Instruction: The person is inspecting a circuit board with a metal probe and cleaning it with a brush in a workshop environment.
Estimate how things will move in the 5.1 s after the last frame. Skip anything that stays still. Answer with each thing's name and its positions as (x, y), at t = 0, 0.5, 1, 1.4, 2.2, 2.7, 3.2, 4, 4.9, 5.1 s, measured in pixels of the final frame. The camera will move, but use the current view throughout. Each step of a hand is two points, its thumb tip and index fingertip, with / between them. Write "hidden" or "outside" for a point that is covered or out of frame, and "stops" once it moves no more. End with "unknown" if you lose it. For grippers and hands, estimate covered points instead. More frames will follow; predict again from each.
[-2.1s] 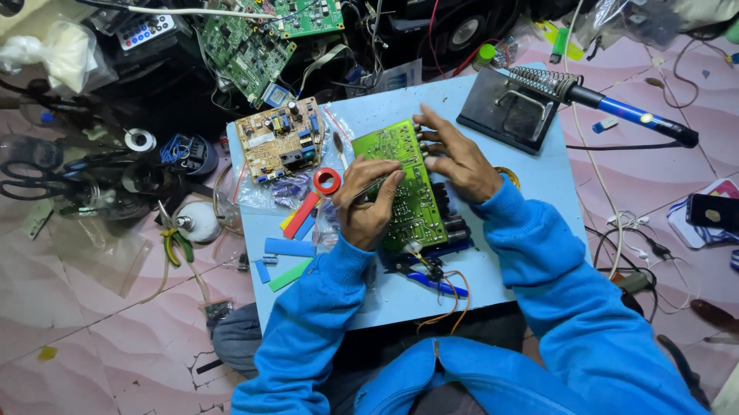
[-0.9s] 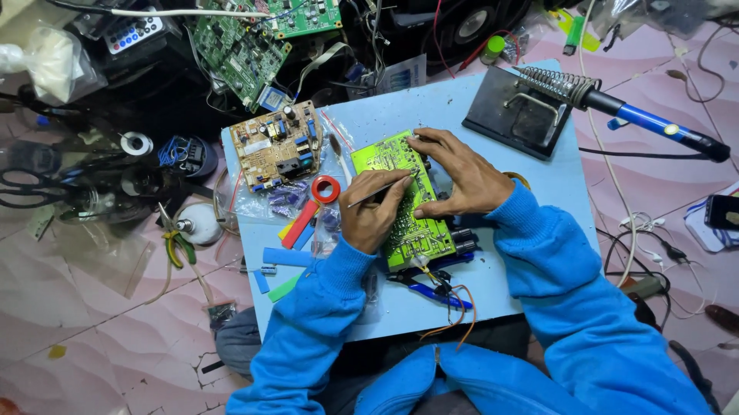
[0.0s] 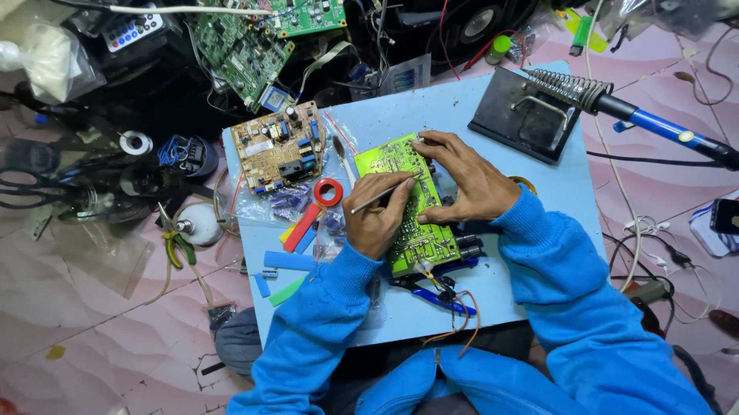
flat metal probe: (382, 194) (379, 195) (381, 195) (380, 197) (369, 195) (376, 196) (382, 197) (376, 195) (372, 186) (364, 185)
left hand: (410, 180)/(412, 176) (408, 182)/(409, 177) (412, 183)/(413, 179) (412, 184)/(415, 180) (399, 178)/(402, 177) (408, 182)/(410, 182) (411, 183)/(413, 180) (408, 183)/(410, 183) (401, 171)/(402, 162) (392, 168)/(392, 158)

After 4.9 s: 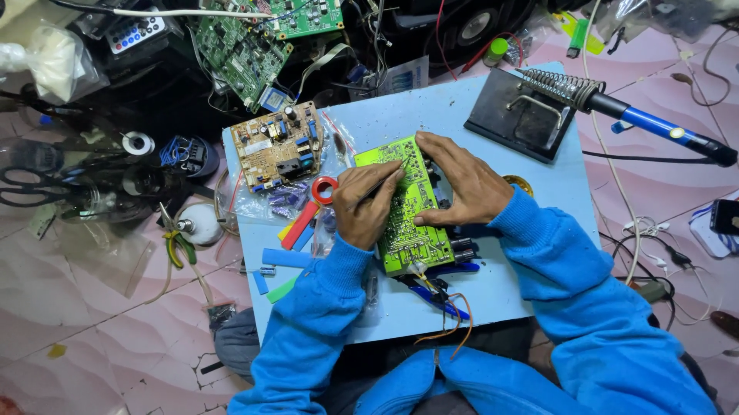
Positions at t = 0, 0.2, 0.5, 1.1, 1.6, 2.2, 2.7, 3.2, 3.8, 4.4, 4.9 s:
left hand: (399, 171)/(400, 163) (390, 169)/(390, 159) (399, 171)/(399, 165) (399, 179)/(402, 177) (396, 177)/(398, 180) (400, 183)/(400, 183) (408, 188)/(406, 187) (409, 188)/(409, 185) (402, 185)/(405, 186) (404, 186)/(406, 187) (407, 188)/(407, 188)

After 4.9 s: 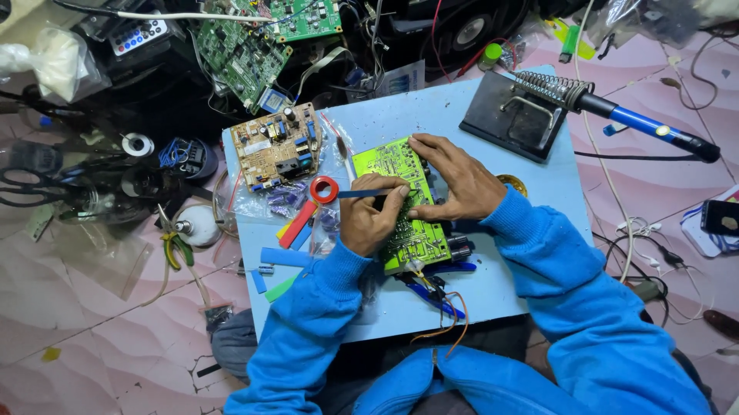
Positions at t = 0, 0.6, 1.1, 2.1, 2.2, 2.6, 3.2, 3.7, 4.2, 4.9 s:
flat metal probe: (372, 193) (354, 186) (350, 186) (337, 180) (344, 182) (352, 185) (348, 200) (321, 174) (366, 183) hidden
pink and white toothbrush: (350, 169) (350, 169) (350, 169) (350, 169) (350, 169) (350, 169) (350, 169) (350, 169) (350, 169) (375, 185)
left hand: (404, 188)/(404, 187) (384, 173)/(384, 175) (380, 169)/(382, 169) (374, 162)/(380, 159) (378, 164)/(379, 160) (386, 168)/(387, 162) (382, 172)/(384, 170) (336, 159)/(343, 150) (380, 198)/(355, 198) (369, 194)/(379, 173)
right hand: (411, 211)/(408, 140) (411, 211)/(409, 139) (411, 213)/(407, 140) (423, 177)/(419, 127) (422, 180)/(422, 133) (441, 147)/(428, 130) (428, 167)/(429, 133) (435, 153)/(428, 134) (443, 150)/(426, 133) (442, 154)/(426, 133)

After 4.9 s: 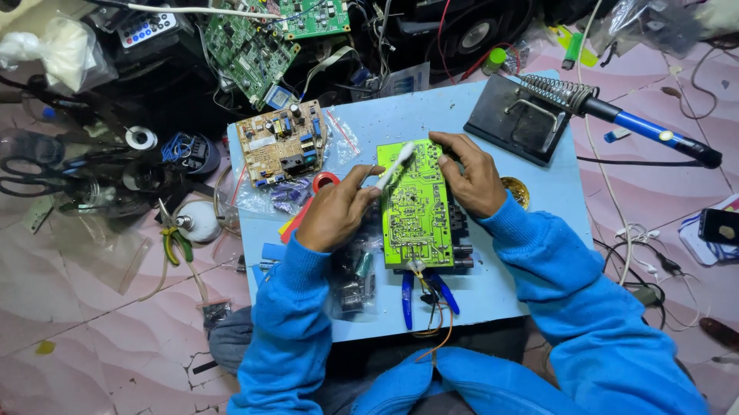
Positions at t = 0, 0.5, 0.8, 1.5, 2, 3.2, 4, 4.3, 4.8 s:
pink and white toothbrush: (381, 182) (370, 177) (386, 187) (384, 177) (388, 176) (368, 207) (357, 175) (373, 175) (351, 170)
left hand: (373, 192)/(383, 171) (371, 191)/(377, 172) (377, 197)/(387, 178) (383, 189)/(393, 167) (385, 187)/(390, 167) (362, 214)/(359, 212) (361, 182)/(354, 180) (376, 181)/(370, 171) (363, 176)/(350, 167)

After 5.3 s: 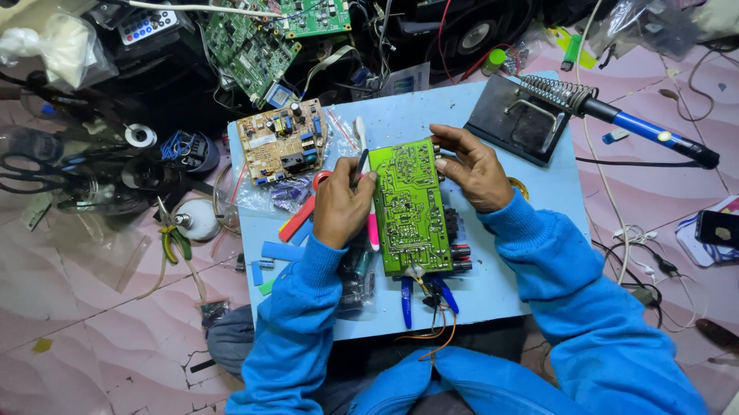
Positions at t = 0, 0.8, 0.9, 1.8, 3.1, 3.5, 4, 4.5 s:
flat metal probe: (360, 165) (351, 165) (351, 165) (353, 163) hidden (360, 197) (336, 175) (380, 161)
pink and white toothbrush: (368, 187) (368, 187) (368, 187) (368, 187) (376, 196) (372, 208) (347, 183) (365, 186)
left hand: (371, 174)/(364, 170) (371, 175)/(366, 164) (371, 174)/(365, 163) (370, 173)/(368, 167) (374, 208)/(370, 198) (366, 220)/(362, 212) (347, 195)/(340, 192) (379, 175)/(375, 133)

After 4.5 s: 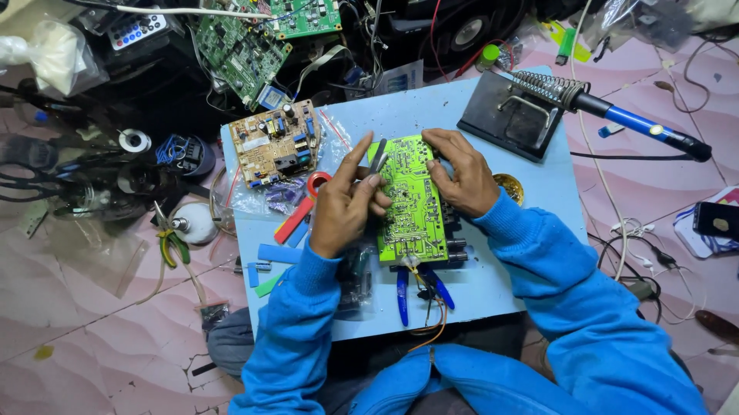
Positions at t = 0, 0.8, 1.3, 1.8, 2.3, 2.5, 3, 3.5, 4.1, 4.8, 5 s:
flat metal probe: (375, 163) (348, 157) (367, 183) (385, 207) (384, 208) (384, 208) (384, 208) (375, 176) (362, 167) (374, 160) (361, 162)
pink and white toothbrush: (360, 188) (356, 192) (352, 201) (352, 201) (352, 201) (352, 201) (352, 201) (360, 197) (349, 170) (355, 169) (366, 153)
left hand: (375, 177)/(369, 135) (372, 168)/(327, 143) (388, 178)/(382, 169) (401, 189)/(399, 191) (403, 187)/(401, 190) (403, 187)/(401, 191) (404, 186)/(401, 193) (348, 160)/(352, 154) (351, 169)/(348, 172) (352, 171)/(354, 172) (359, 159)/(353, 161)
right hand: (434, 158)/(423, 131) (433, 159)/(422, 132) (433, 158)/(421, 131) (433, 158)/(421, 131) (433, 159)/(420, 132) (433, 158)/(421, 133) (433, 158)/(420, 132) (417, 172)/(420, 134) stops

